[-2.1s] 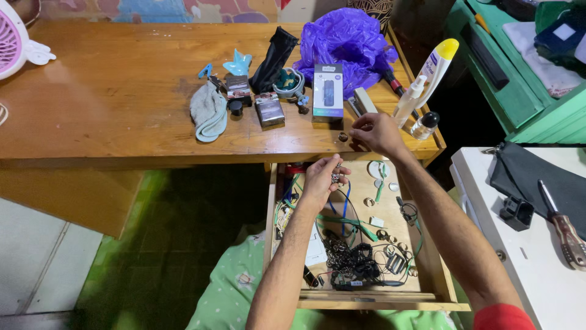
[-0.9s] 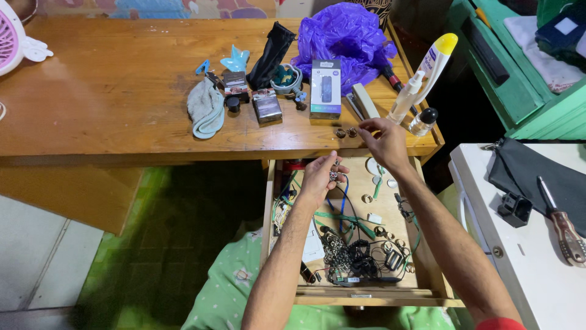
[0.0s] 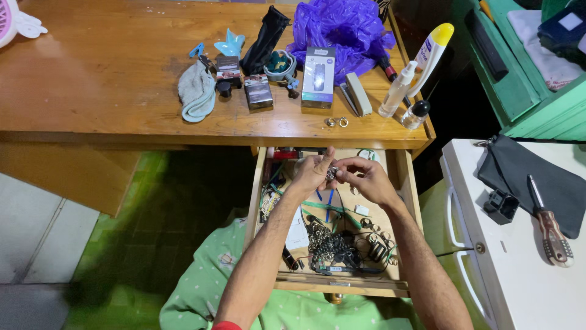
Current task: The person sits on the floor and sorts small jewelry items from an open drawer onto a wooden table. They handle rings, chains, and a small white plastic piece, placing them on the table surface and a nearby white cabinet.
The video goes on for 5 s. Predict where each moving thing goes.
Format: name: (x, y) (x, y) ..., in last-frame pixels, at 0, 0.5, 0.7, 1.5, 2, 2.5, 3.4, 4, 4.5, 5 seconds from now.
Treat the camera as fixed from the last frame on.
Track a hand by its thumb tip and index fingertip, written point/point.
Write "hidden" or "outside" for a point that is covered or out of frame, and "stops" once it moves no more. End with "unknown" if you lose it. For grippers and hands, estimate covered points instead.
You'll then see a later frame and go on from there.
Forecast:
chunky dark ornate ring: (330, 176) (328, 175) (325, 168) (315, 139) (311, 123) (313, 120) (311, 114) (312, 116) stops
silver ring with small head: (334, 171) (348, 159) (350, 158) (352, 158) (353, 157) (356, 149) (342, 119) (347, 117) stops
left hand: (329, 152)/(339, 171) (325, 144)/(338, 170) (329, 149)/(334, 170) (326, 146)/(324, 137) (323, 131)/(319, 117) (324, 129)/(319, 115) (320, 121)/(312, 108) (320, 127)/(313, 109) (351, 178)/(348, 170) (369, 228)/(369, 219)
right hand: (339, 174)/(335, 167) (356, 163)/(351, 161) (359, 161)/(353, 160) (361, 157)/(354, 161) (359, 161)/(354, 161) (358, 152)/(355, 152) (343, 123)/(345, 118) (355, 133)/(358, 126) (391, 213)/(387, 207) (393, 233)/(387, 230)

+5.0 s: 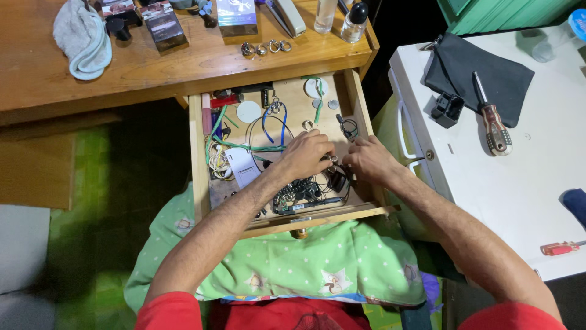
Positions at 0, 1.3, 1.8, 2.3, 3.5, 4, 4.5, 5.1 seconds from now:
silver ring with dark face: (333, 159) (345, 135) (342, 131) (341, 131) (346, 142) (341, 139) (339, 138) (336, 135)
left hand: (329, 165)/(328, 156) (344, 144)/(339, 134) (333, 133)/(337, 125) (331, 133)/(336, 127) (344, 153)/(346, 133) (339, 150)/(342, 129) (342, 145)/(340, 131) (336, 145)/(338, 128)
right hand: (356, 166)/(350, 164) (350, 136)/(350, 124) (351, 135)/(346, 128) (348, 140)/(344, 126) (350, 141)/(351, 131) (349, 143)/(346, 130) (349, 140)/(343, 130) (345, 137)/(340, 123)

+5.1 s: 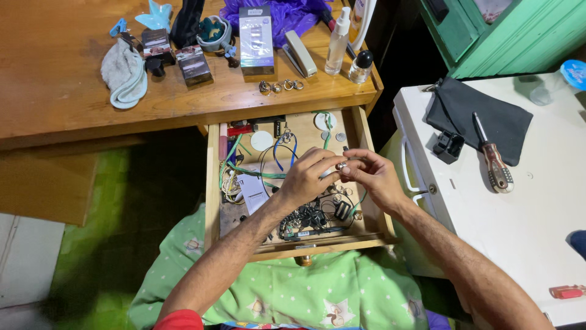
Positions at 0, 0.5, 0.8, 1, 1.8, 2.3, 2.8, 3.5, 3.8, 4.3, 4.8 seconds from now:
silver ring with dark face: (341, 166) (315, 116) (296, 100) (296, 93) (294, 90) (291, 95) (276, 100) (272, 96) stops
left hand: (341, 176)/(342, 160) (290, 143)/(282, 125) (280, 134)/(273, 109) (278, 122)/(271, 97) (276, 108)/(262, 76) (276, 109)/(258, 76) (272, 109)/(257, 77) (272, 109)/(257, 77) (271, 113)/(256, 75) (309, 161)/(309, 145) (335, 196)/(338, 188)
right hand: (349, 169)/(345, 155) (316, 119)/(319, 116) (296, 104)/(298, 98) (296, 99)/(298, 94) (294, 97)/(295, 92) (290, 103)/(291, 98) (275, 104)/(275, 98) (277, 103)/(275, 93) (298, 123)/(296, 114) (343, 169)/(339, 160) (359, 192)/(352, 184)

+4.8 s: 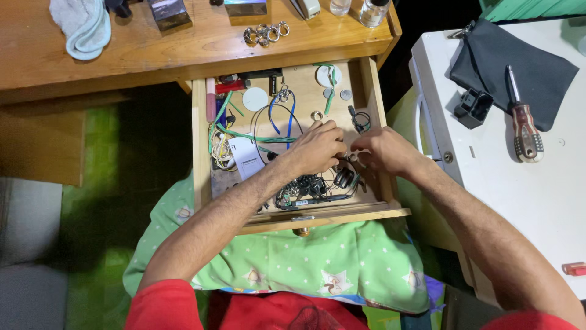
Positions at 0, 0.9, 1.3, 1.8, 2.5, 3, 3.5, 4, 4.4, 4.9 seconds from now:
shiny gold-toned ring: hidden hidden (342, 158) (340, 150) (337, 136) (332, 129) (325, 118) (316, 118) (286, 114) (251, 57)
ornate silver ring: hidden hidden hidden (344, 147) (333, 134) (323, 129) (318, 120) (307, 114) (281, 110) (245, 50)
polished metal ring: hidden hidden hidden hidden hidden (347, 143) (355, 136) (358, 137) (357, 135) (311, 80)
large engraved silver ring: hidden hidden hidden hidden hidden hidden (354, 127) (354, 126) (352, 125) (306, 72)
left hand: (337, 163)/(341, 154) (331, 163)/(336, 163) (339, 161)/(341, 154) (337, 151)/(343, 146) (330, 137)/(340, 137) (323, 131)/(333, 129) (318, 122)/(326, 121) (306, 117)/(310, 112) (282, 117)/(283, 112) (238, 55)/(240, 49)
right hand: (364, 159)/(357, 150) (361, 159)/(354, 155) (358, 158)/(351, 154) (358, 157)/(342, 155) (354, 158)/(352, 156) (350, 148)/(347, 140) (356, 138)/(355, 133) (357, 140)/(356, 133) (358, 137)/(356, 129) (310, 81)/(310, 73)

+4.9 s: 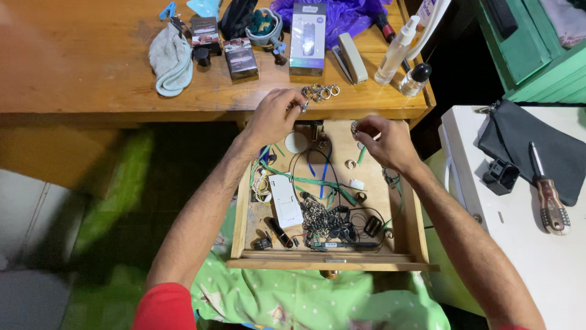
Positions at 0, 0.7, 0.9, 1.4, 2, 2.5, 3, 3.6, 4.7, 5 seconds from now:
shiny gold-toned ring: (304, 108) (295, 91) (294, 91) (295, 86) stops
ornate silver ring: (305, 105) (295, 93) (292, 89) (286, 81) (284, 78) (283, 79) (284, 80) (285, 82) (292, 86) (299, 96)
polished metal ring: (355, 134) (342, 96) (342, 94) (340, 92) stops
large engraved silver ring: (354, 127) (341, 90) (340, 87) (339, 86) (356, 83) (372, 81) (373, 101) (365, 108) (359, 104) (356, 99)
left hand: (299, 108)/(300, 103) (287, 88)/(291, 83) (287, 88)/(290, 83) (284, 82)/(289, 76) (282, 78)/(277, 76) (279, 78)/(277, 76) (279, 77)/(278, 71) (283, 80)/(281, 70) (303, 105)/(303, 91) (297, 101)/(293, 93)
right hand: (357, 136)/(358, 129) (345, 96)/(347, 90) (344, 94)/(344, 87) (343, 89)/(343, 83) (335, 87)/(335, 79) (374, 81)/(374, 77) (376, 110)/(385, 93) (364, 121)/(377, 95) (360, 103)/(361, 95) (358, 99)/(362, 93)

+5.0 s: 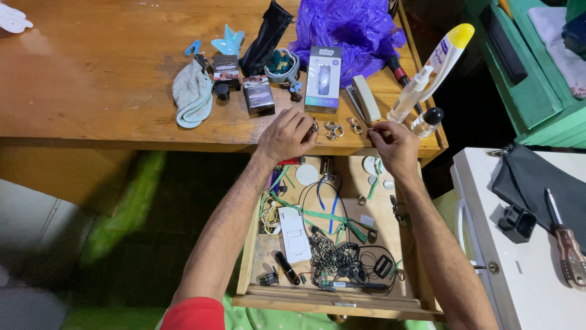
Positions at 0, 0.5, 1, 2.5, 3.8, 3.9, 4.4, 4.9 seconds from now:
left hand: (312, 133)/(309, 125) (309, 129)/(306, 120) (307, 129)/(305, 121) (308, 128)/(304, 125) (311, 127)/(301, 125) (312, 126)/(301, 126) (312, 128)/(300, 128) (322, 153)/(306, 150)
right hand: (372, 132)/(376, 127) (369, 130)/(374, 124) (366, 128)/(370, 124) (369, 132)/(374, 124) (369, 129)/(372, 122) (368, 130)/(373, 122) (389, 138)/(393, 131) (394, 204)/(393, 194)

